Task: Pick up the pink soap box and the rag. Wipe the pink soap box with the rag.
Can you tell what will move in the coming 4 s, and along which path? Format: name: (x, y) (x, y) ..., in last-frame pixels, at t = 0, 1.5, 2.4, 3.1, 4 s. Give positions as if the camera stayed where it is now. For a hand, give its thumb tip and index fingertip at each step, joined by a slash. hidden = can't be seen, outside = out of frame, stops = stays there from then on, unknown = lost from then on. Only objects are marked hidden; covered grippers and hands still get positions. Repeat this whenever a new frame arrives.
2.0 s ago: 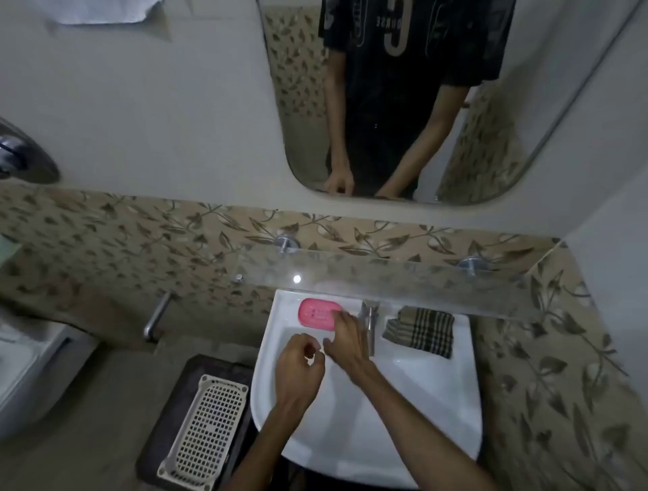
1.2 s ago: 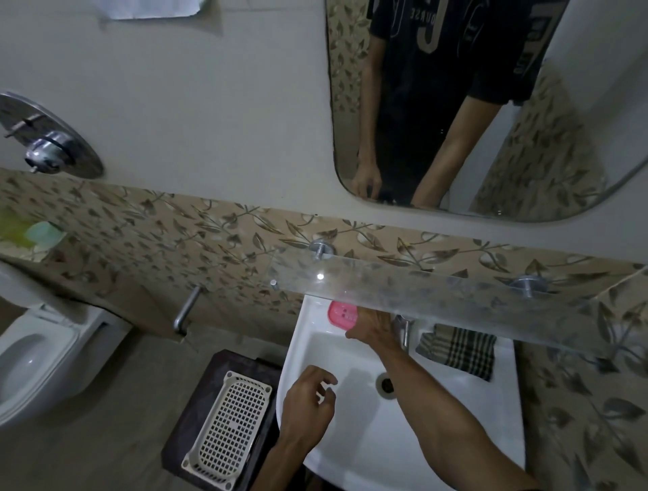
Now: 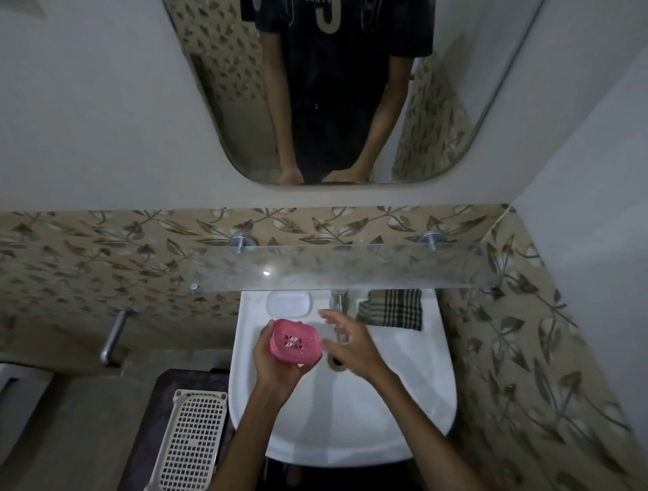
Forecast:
pink soap box: (295, 343) (289, 364) (298, 353) (308, 320) (295, 323)
checkered rag: (392, 309) (395, 308) (395, 314) (373, 324) (326, 334)
left hand: (278, 323)/(299, 325) (278, 341)/(288, 342) (287, 330)/(298, 333) (293, 303)/(304, 300) (292, 302)/(309, 296)
right hand: (316, 343)/(319, 318) (374, 317)/(378, 309) (407, 305)/(399, 303) (377, 297)/(370, 300) (313, 308)/(316, 304)

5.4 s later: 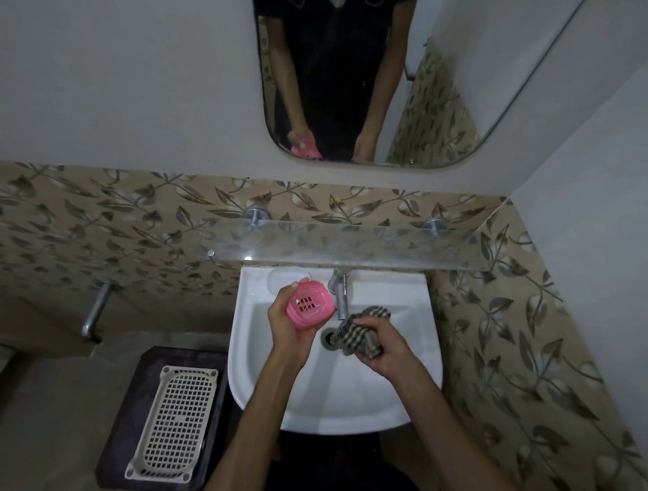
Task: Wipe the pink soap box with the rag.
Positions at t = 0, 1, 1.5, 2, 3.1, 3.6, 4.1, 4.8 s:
pink soap box: (309, 305) (317, 214) (321, 218) (320, 219) (347, 202) (341, 194) (335, 189) (336, 196)
checkered rag: (360, 332) (370, 240) (353, 242) (346, 245) (371, 228) (363, 228) (360, 240) (368, 223)
left hand: (303, 285)/(312, 281) (320, 194)/(328, 178) (332, 228)/(333, 180) (323, 213)/(327, 179) (361, 205)/(354, 158) (354, 194)/(347, 150) (319, 173)/(330, 153) (334, 169)/(356, 181)
right hand: (350, 325)/(352, 323) (343, 230)/(349, 222) (338, 232)/(345, 239) (329, 235)/(330, 236) (359, 216)/(356, 222) (349, 212)/(345, 207) (330, 239)/(328, 231) (353, 209)/(354, 203)

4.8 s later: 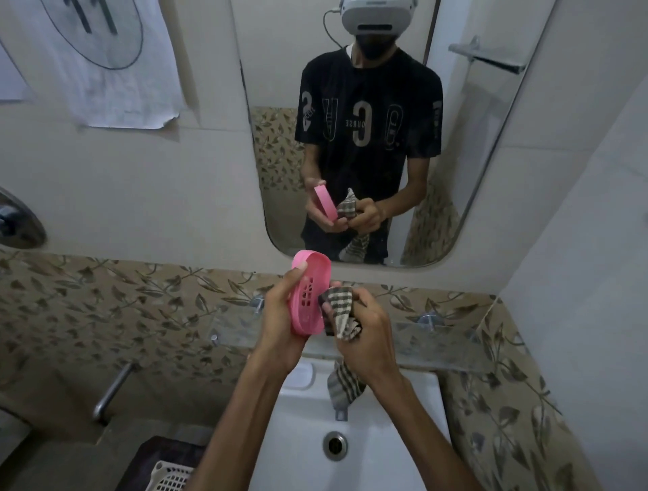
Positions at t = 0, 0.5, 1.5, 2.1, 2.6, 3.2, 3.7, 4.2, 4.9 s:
pink soap box: (310, 292) (300, 279) (306, 274) (305, 274) (320, 277) (302, 306) (297, 300) (301, 302) (311, 294)
checkered rag: (341, 316) (329, 316) (333, 316) (329, 325) (348, 313) (332, 314) (338, 311) (340, 320) (346, 311)
left hand: (307, 270)/(330, 279) (297, 258)/(322, 262) (298, 255)/(327, 251) (297, 252)/(330, 246) (321, 265)/(333, 249) (313, 277)/(333, 277) (283, 294)/(312, 262) (300, 290)/(323, 263) (307, 291)/(332, 253)
right hand: (327, 304)/(331, 297) (314, 301)/(314, 288) (324, 304)/(323, 292) (321, 311)/(319, 301) (331, 302)/(333, 300) (328, 307)/(333, 304) (335, 306)/(338, 308) (334, 306)/(329, 301) (343, 304)/(343, 310)

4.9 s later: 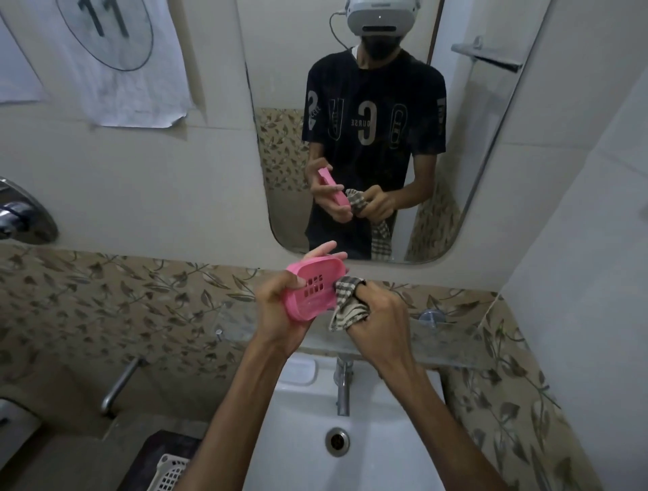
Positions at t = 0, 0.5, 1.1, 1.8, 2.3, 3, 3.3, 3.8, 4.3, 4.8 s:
pink soap box: (314, 286) (309, 287) (305, 285) (306, 283) (304, 280) (317, 289) (314, 293) (302, 275) (310, 261) (301, 262)
checkered rag: (348, 304) (344, 304) (330, 306) (335, 301) (343, 291) (349, 292) (339, 287) (327, 294) (334, 302) (324, 313)
left hand: (310, 283)/(334, 248) (313, 286)/(332, 248) (297, 281)/(317, 246) (298, 275)/(323, 245) (305, 272)/(324, 246) (320, 280)/(342, 252) (320, 280)/(334, 277) (301, 274)/(309, 263) (304, 267)/(317, 244) (305, 265)/(306, 245)
right hand: (345, 297)/(345, 304) (345, 304)/(337, 302) (331, 305)/(325, 306) (332, 288)/(324, 274) (340, 286)/(336, 287) (337, 287)/(338, 281) (333, 283)/(340, 279) (330, 291)/(328, 299) (340, 293)/(334, 305) (331, 301)/(328, 313)

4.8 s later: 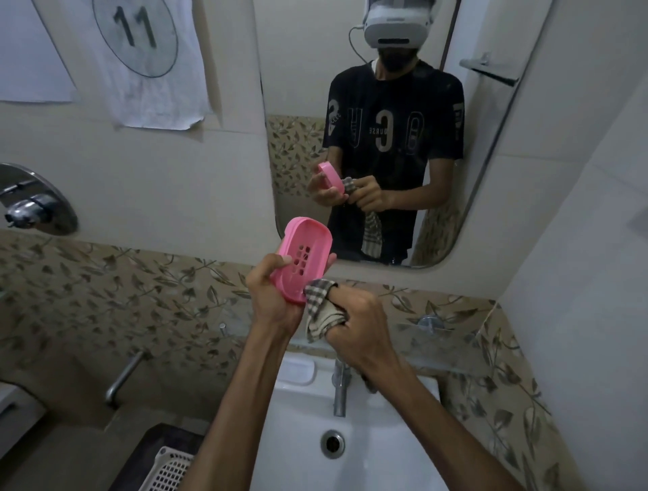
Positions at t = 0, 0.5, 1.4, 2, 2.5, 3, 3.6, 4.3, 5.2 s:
pink soap box: (302, 259) (287, 250) (279, 229) (296, 238) (303, 249) (300, 253) (293, 250) (292, 251) (296, 257)
checkered rag: (322, 309) (302, 303) (300, 271) (312, 278) (325, 279) (328, 285) (326, 280) (324, 282) (325, 286)
left hand: (305, 261)/(308, 244) (279, 253)/(294, 241) (268, 225)/(290, 213) (291, 241)/(310, 230) (298, 253)/(324, 239) (289, 226)/(321, 234) (290, 238)/(311, 230) (288, 232)/(316, 227) (289, 238)/(318, 237)
right hand: (329, 298)/(326, 309) (306, 292)/(299, 299) (302, 266)/(298, 276) (301, 272)/(298, 271) (306, 275)/(315, 270) (328, 279)/(331, 290) (325, 275)/(318, 283) (322, 276)/(314, 259) (321, 280)/(316, 263)

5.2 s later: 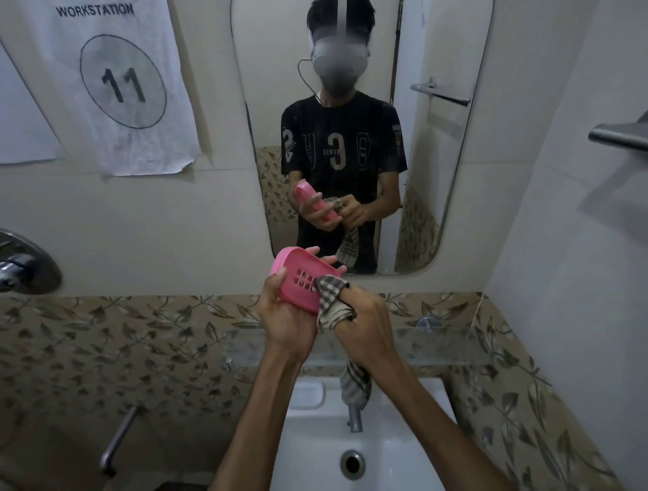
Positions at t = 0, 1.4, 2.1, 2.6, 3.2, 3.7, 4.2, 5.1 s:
pink soap box: (304, 278) (306, 278) (299, 281) (313, 289) (316, 293) (319, 301) (308, 306) (310, 289)
checkered rag: (333, 302) (321, 311) (343, 283) (334, 284) (341, 275) (338, 290) (324, 311) (352, 298)
left hand: (298, 261)/(319, 257) (304, 273)/(315, 259) (304, 281)/(312, 254) (329, 296)/(333, 275) (326, 299)/(328, 268) (321, 300)/(320, 301) (321, 295)/(319, 299) (311, 294)/(313, 280)
right hand: (328, 297)/(320, 282) (316, 311)/(309, 321) (343, 284)/(329, 264) (332, 281)/(323, 261) (332, 269)/(326, 278) (323, 291)/(320, 284) (326, 300)/(314, 288) (338, 268)/(328, 282)

